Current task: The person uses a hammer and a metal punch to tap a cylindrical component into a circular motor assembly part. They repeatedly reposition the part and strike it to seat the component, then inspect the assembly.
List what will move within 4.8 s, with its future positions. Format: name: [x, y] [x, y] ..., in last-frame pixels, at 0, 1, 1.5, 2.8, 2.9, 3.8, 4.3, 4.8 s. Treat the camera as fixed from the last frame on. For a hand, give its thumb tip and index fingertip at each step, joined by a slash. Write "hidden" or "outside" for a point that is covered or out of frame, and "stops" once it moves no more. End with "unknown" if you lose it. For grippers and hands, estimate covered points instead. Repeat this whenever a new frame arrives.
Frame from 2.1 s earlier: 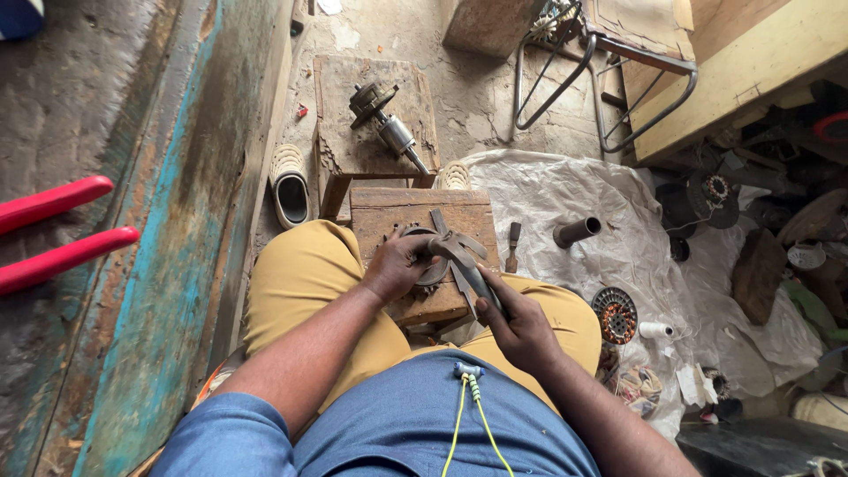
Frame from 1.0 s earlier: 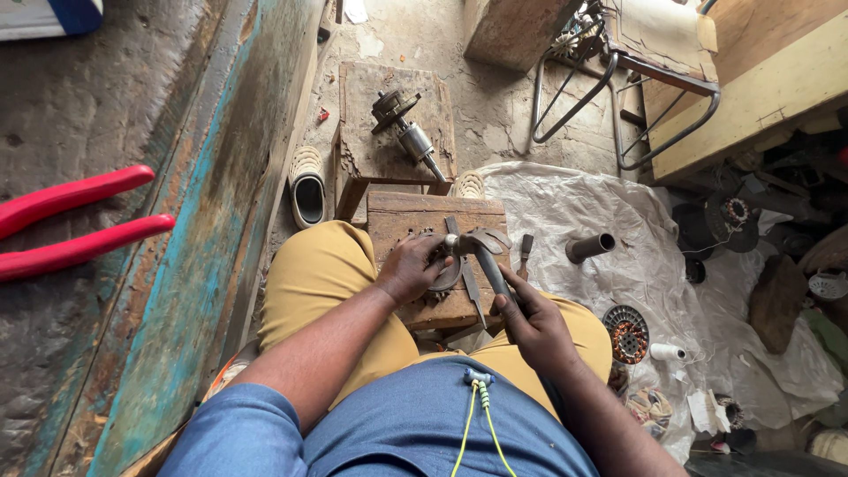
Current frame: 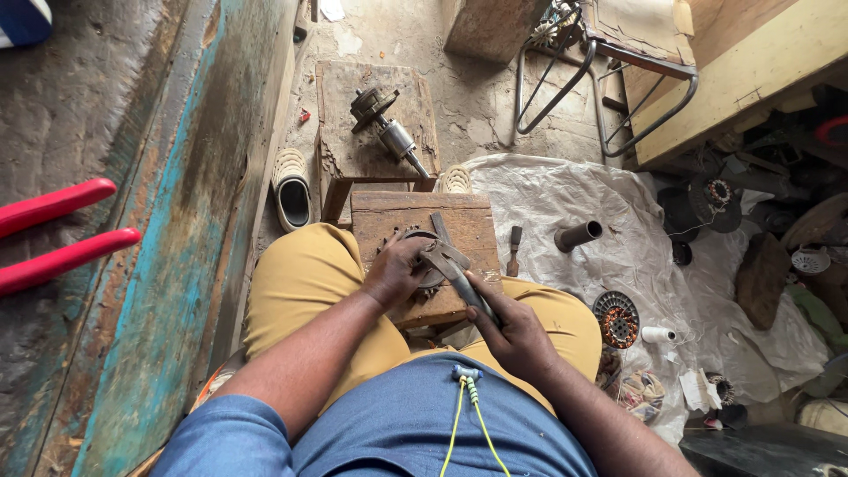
claw hammer: [464, 285] [477, 276] [469, 271] [487, 272] [490, 280] [487, 318] stops
metal punch: hidden [429, 246] [428, 242] [376, 219] [358, 221] [387, 233] [474, 251] hidden
round motor end cover: [421, 260] [417, 261] [419, 258] [411, 261] [411, 261] [427, 261] [493, 287] [498, 250]
left hand: [430, 265]/[435, 244] [437, 257]/[438, 233] [437, 254]/[434, 235] [390, 219]/[385, 212] [371, 215]/[370, 214] [408, 235]/[393, 235] [488, 242]/[467, 239] [399, 217]/[391, 225]
right hand: [471, 311]/[470, 269] [491, 300]/[488, 266] [479, 292]/[480, 256] [495, 294]/[496, 261] [495, 298]/[497, 264] [431, 295]/[428, 258] [474, 324]/[498, 249] [514, 255]/[493, 232]

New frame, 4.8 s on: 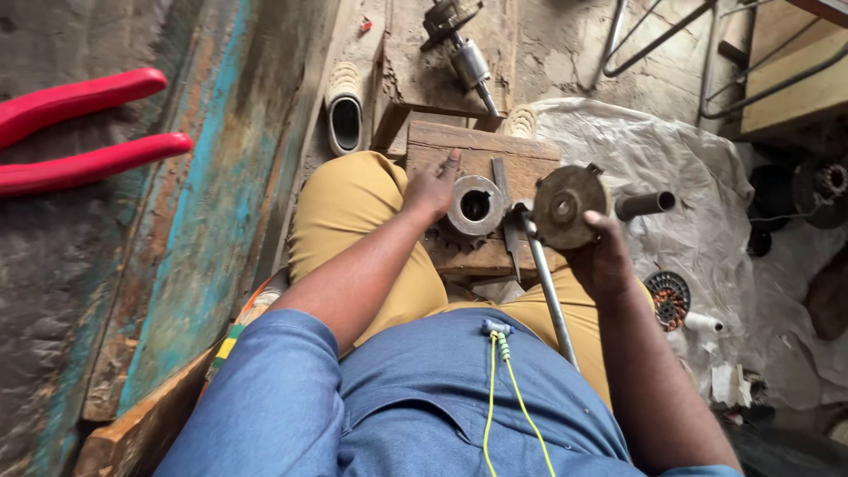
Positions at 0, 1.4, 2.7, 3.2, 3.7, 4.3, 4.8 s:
round motor end cover: [570, 208] [499, 215] [446, 153] [433, 160] [435, 158] [438, 161] [446, 170]
left hand: [460, 154]/[447, 162] [448, 144]/[430, 153] [451, 142]/[456, 108] [412, 122]/[430, 106] [412, 121]/[434, 109] [414, 122]/[442, 117] [426, 129]/[452, 126]
right hand: [585, 216]/[562, 188] [530, 210]/[522, 209] [468, 181]/[465, 160] [469, 210]/[476, 214] [466, 207]/[475, 215] [473, 215]/[475, 205] [505, 206]/[502, 209]

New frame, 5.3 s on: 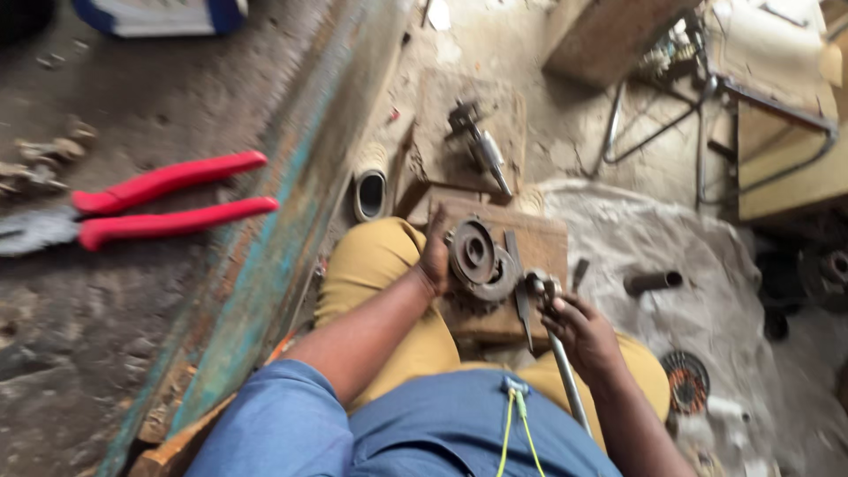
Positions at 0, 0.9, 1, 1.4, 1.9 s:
metal punch: hidden [466, 232] [465, 231] [452, 241] [451, 241]
round motor end cover: [473, 252] [486, 277] stops
left hand: [441, 203]/[487, 214] [453, 228]/[509, 251] [455, 227]/[511, 255] stops
right hand: [562, 301]/[552, 291] [510, 303]/[519, 282] [506, 301]/[516, 278] [498, 301]/[505, 269] [498, 301]/[501, 264]

